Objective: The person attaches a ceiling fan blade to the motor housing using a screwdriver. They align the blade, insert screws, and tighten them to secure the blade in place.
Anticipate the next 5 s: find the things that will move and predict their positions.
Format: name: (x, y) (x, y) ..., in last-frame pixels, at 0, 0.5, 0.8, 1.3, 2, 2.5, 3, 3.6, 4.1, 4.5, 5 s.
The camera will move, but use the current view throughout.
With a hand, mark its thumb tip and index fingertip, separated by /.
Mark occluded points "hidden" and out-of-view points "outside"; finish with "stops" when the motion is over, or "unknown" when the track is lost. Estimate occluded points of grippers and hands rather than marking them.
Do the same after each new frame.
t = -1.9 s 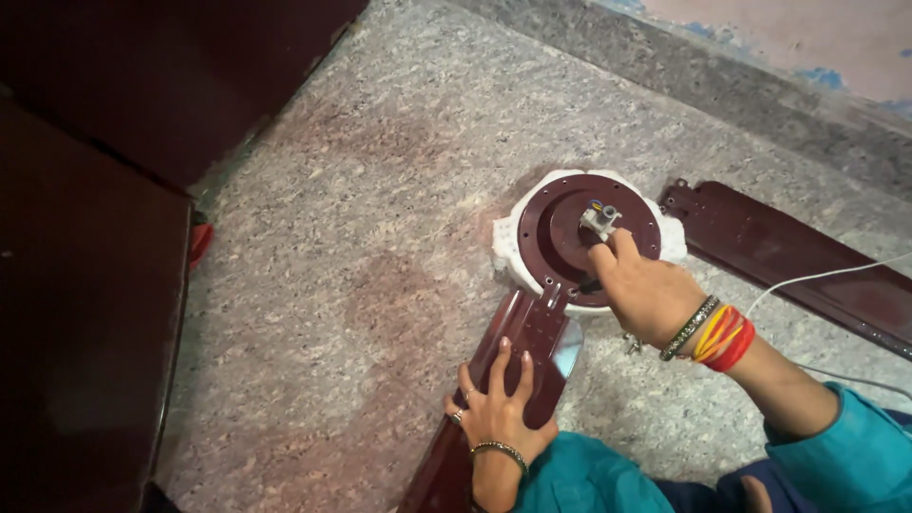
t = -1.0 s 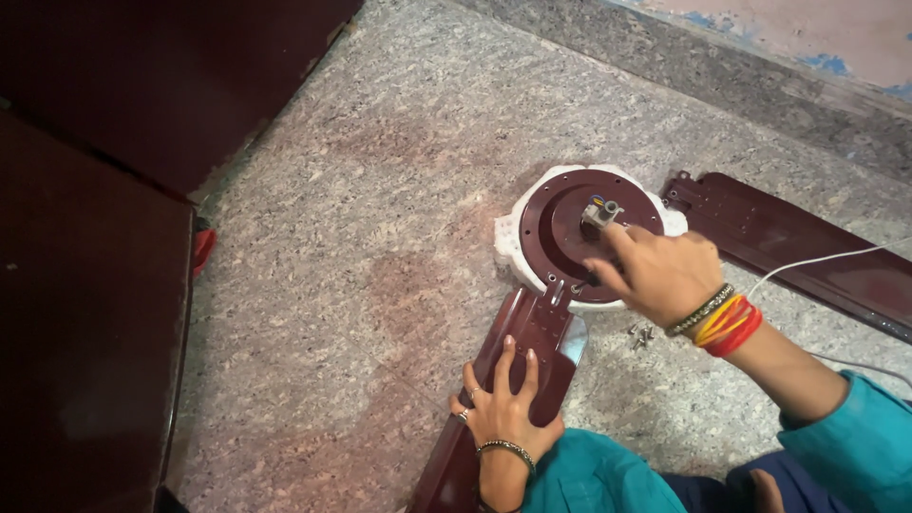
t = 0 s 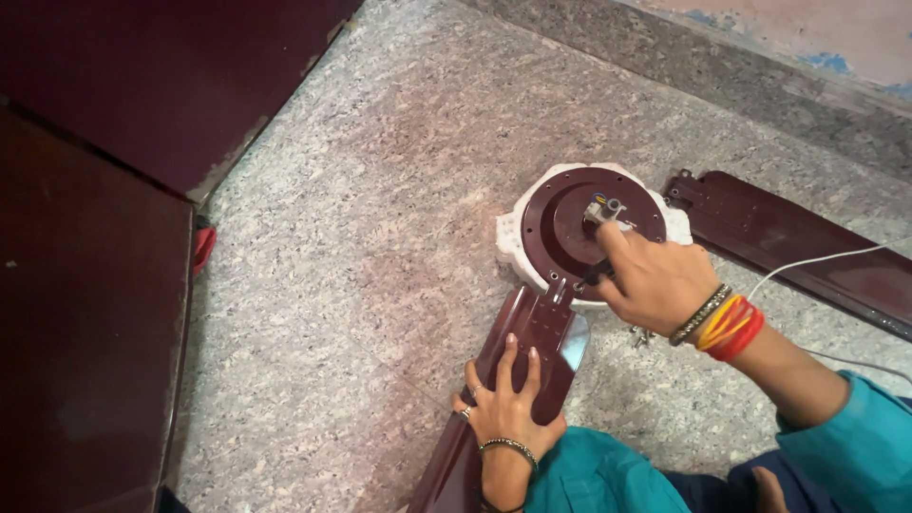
black-handled screwdriver: (598, 271) (598, 281) (597, 279) (578, 281) (580, 292) (578, 272) (556, 275) (604, 264) (607, 261) (606, 261) (594, 264)
maroon fan blade: (490, 412) (491, 414) (488, 414) (488, 414) (488, 414) (488, 414) (488, 414) (487, 427) (487, 431) (487, 430) (501, 406)
left hand: (560, 423)/(536, 352) (567, 422)/(536, 351) (578, 434)/(517, 381) (489, 485)/(396, 449) (412, 453)/(333, 424) (419, 475)/(361, 451) (533, 347)/(511, 315) (579, 357)/(531, 306) (572, 373)/(535, 305) (570, 375)/(534, 308) (628, 299)/(582, 263)
right hand: (600, 273)/(612, 243) (592, 258)/(629, 253) (585, 283)/(605, 242) (571, 292)/(581, 256) (574, 301)/(582, 262) (572, 285)/(579, 249) (558, 290)/(550, 261) (604, 283)/(590, 248) (570, 279)/(589, 248) (589, 276)/(594, 242) (581, 289)/(579, 257)

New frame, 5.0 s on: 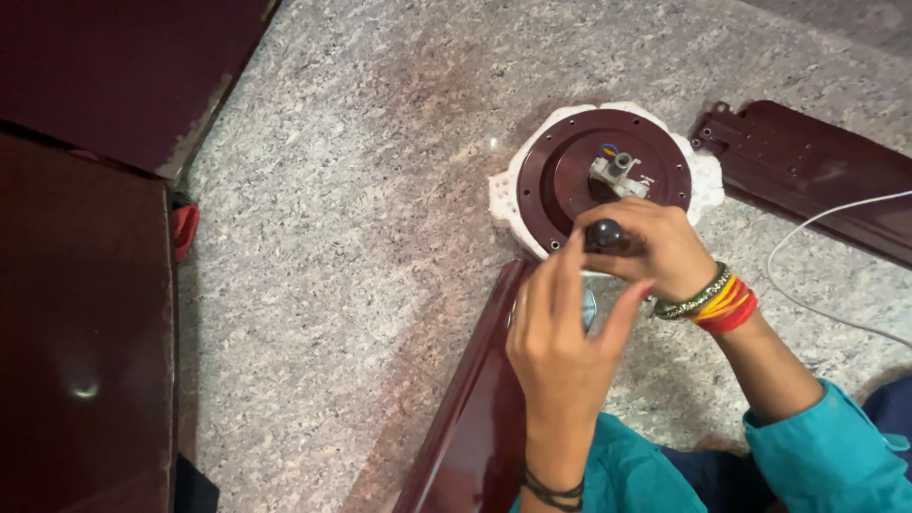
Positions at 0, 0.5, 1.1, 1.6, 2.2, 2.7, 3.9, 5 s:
black-handled screwdriver: (601, 237) (615, 242) (633, 249) (630, 238) (626, 226) hidden hidden hidden
left hand: (632, 293)/(576, 249) (599, 256)/(610, 220) (625, 243)/(613, 226) (603, 280)/(636, 250) (632, 243)/(607, 214) (631, 256)/(615, 221) (589, 273)/(615, 231) (623, 276)/(637, 226)
right hand: (585, 266)/(583, 228) (617, 269)/(592, 221) (601, 267)/(594, 229) (623, 267)/(579, 202) (615, 245)/(603, 208) (620, 262)/(604, 223) (612, 271)/(592, 224) (620, 273)/(602, 237)

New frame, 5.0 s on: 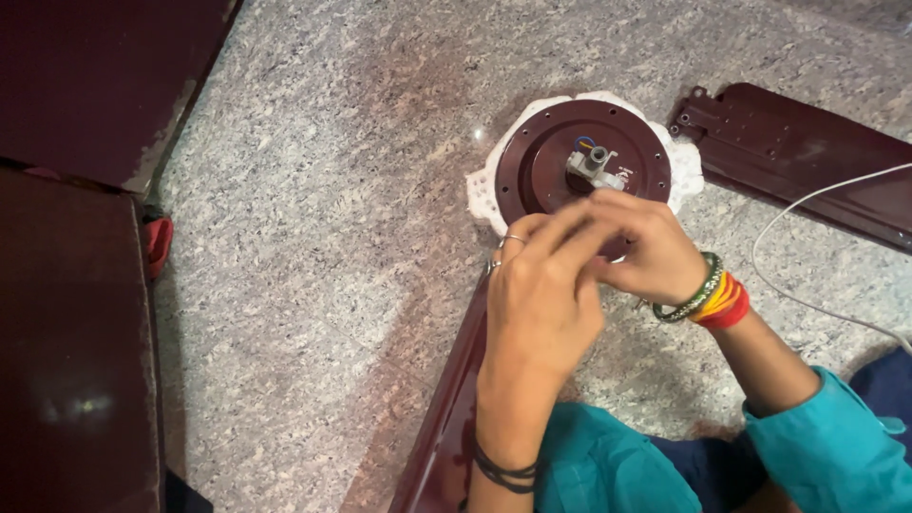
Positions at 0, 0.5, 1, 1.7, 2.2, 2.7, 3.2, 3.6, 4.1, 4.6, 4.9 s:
left hand: (590, 272)/(600, 220) (585, 271)/(607, 232) (607, 255)/(586, 224) (604, 263)/(610, 215) (565, 268)/(590, 228) (603, 253)/(598, 221) (593, 283)/(625, 247) (605, 241)/(582, 229) (570, 271)/(589, 225) (585, 258)/(578, 227) (567, 277)/(595, 231)
right hand: (593, 265)/(573, 229) (596, 273)/(563, 229) (583, 262)/(577, 230) (603, 254)/(583, 217) (591, 270)/(565, 223) (589, 265)/(576, 225) (591, 265)/(563, 217) (586, 248)/(578, 224) (590, 278)/(562, 230) (577, 265)/(575, 226) (590, 264)/(553, 218)

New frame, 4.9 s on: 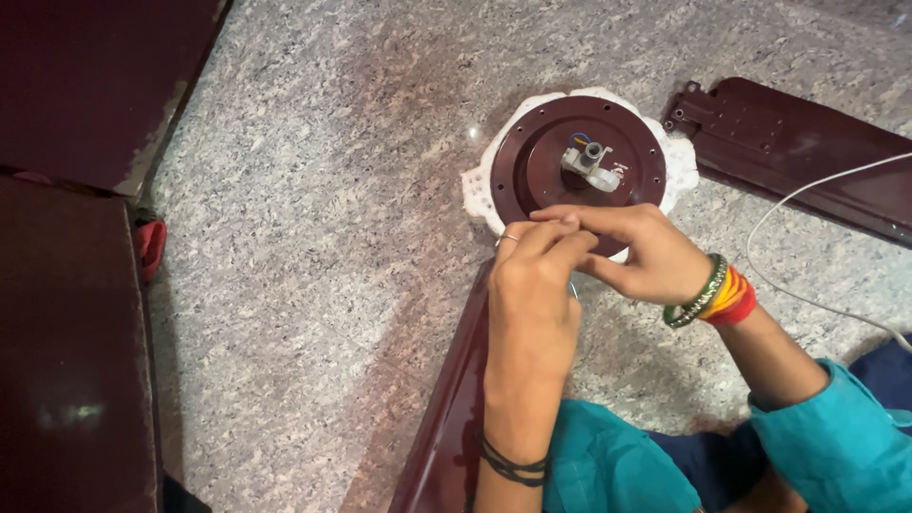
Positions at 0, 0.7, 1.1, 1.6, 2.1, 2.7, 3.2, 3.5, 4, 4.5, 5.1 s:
black-handled screwdriver: hidden hidden (564, 248) (540, 254) (560, 259) (565, 259) (545, 262) (539, 264) (563, 259) (554, 258) (544, 256)
maroon fan blade: (463, 402) (463, 402) (450, 413) (442, 420) (414, 456) (420, 451) (425, 426) (415, 437) (426, 444) (424, 433) (429, 423)
left hand: (560, 275)/(587, 229) (561, 277)/(589, 242) (546, 405)/(458, 309) (508, 439)/(461, 342) (492, 439)/(460, 337) (488, 431)/(463, 330) (493, 428)/(463, 330) (493, 433)/(458, 332) (496, 430)/(466, 331) (501, 430)/(467, 331) (506, 431)/(465, 334)
right hand: (583, 263)/(546, 217) (578, 268)/(546, 229) (541, 270)/(553, 231) (543, 253)/(551, 217) (571, 256)/(572, 230) (576, 266)/(572, 241) (544, 265)/(558, 241) (565, 256)/(544, 231) (577, 257)/(568, 216) (560, 250)/(581, 226) (550, 251)/(559, 220)

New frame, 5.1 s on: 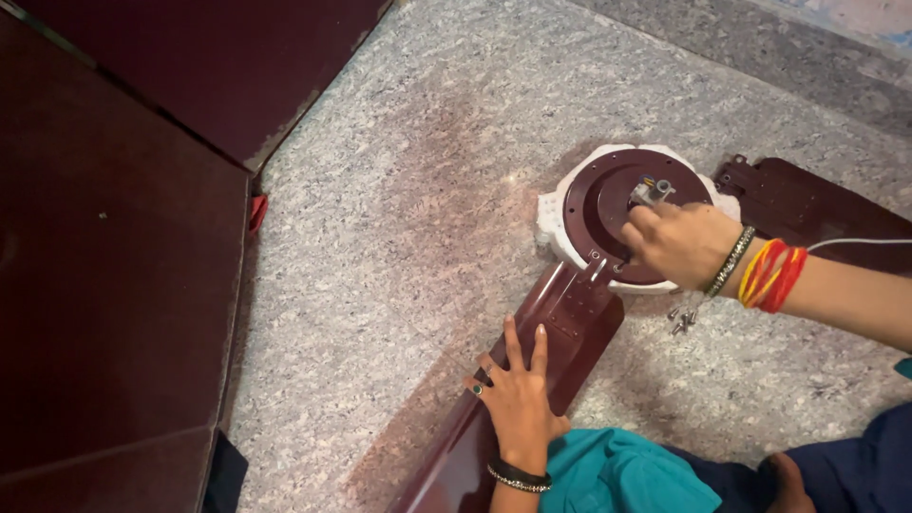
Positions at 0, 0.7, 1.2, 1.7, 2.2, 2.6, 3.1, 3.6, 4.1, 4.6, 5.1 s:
black-handled screwdriver: (626, 262) (647, 255) (634, 268) (631, 268) (629, 269) (635, 266) stops
right hand: (632, 257)/(644, 233) (670, 244)/(663, 222) (663, 262)/(633, 234) (636, 258)/(662, 251) (646, 262)/(643, 246) (661, 266)/(663, 231) (663, 250)/(632, 230) (645, 253)/(649, 247) (646, 271)/(639, 259) (671, 267)/(640, 243) (639, 265)/(642, 235)

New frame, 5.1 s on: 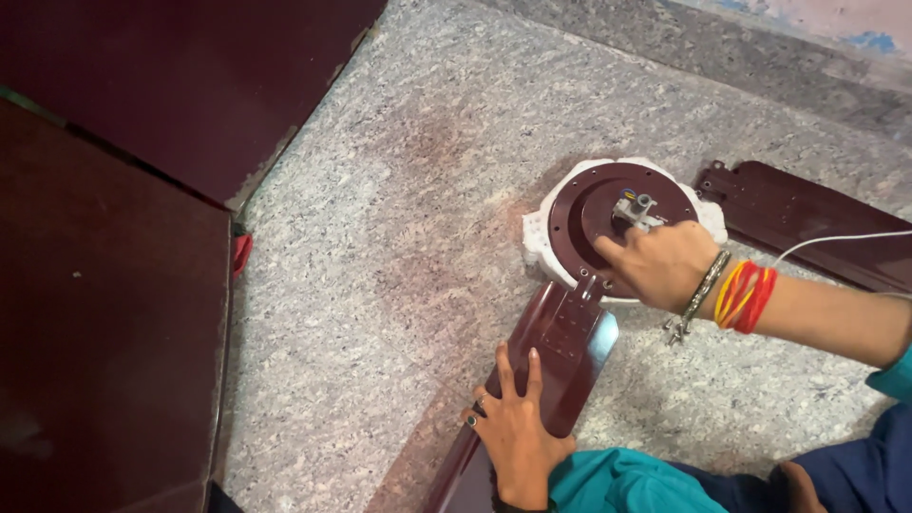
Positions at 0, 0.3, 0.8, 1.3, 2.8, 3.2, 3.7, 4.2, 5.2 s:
right hand: (618, 279)/(618, 249) (646, 272)/(612, 244) (638, 285)/(607, 248) (620, 273)/(634, 258) (628, 272)/(636, 251) (643, 295)/(628, 242) (646, 263)/(639, 250) (635, 280)/(627, 253) (636, 269)/(634, 262)

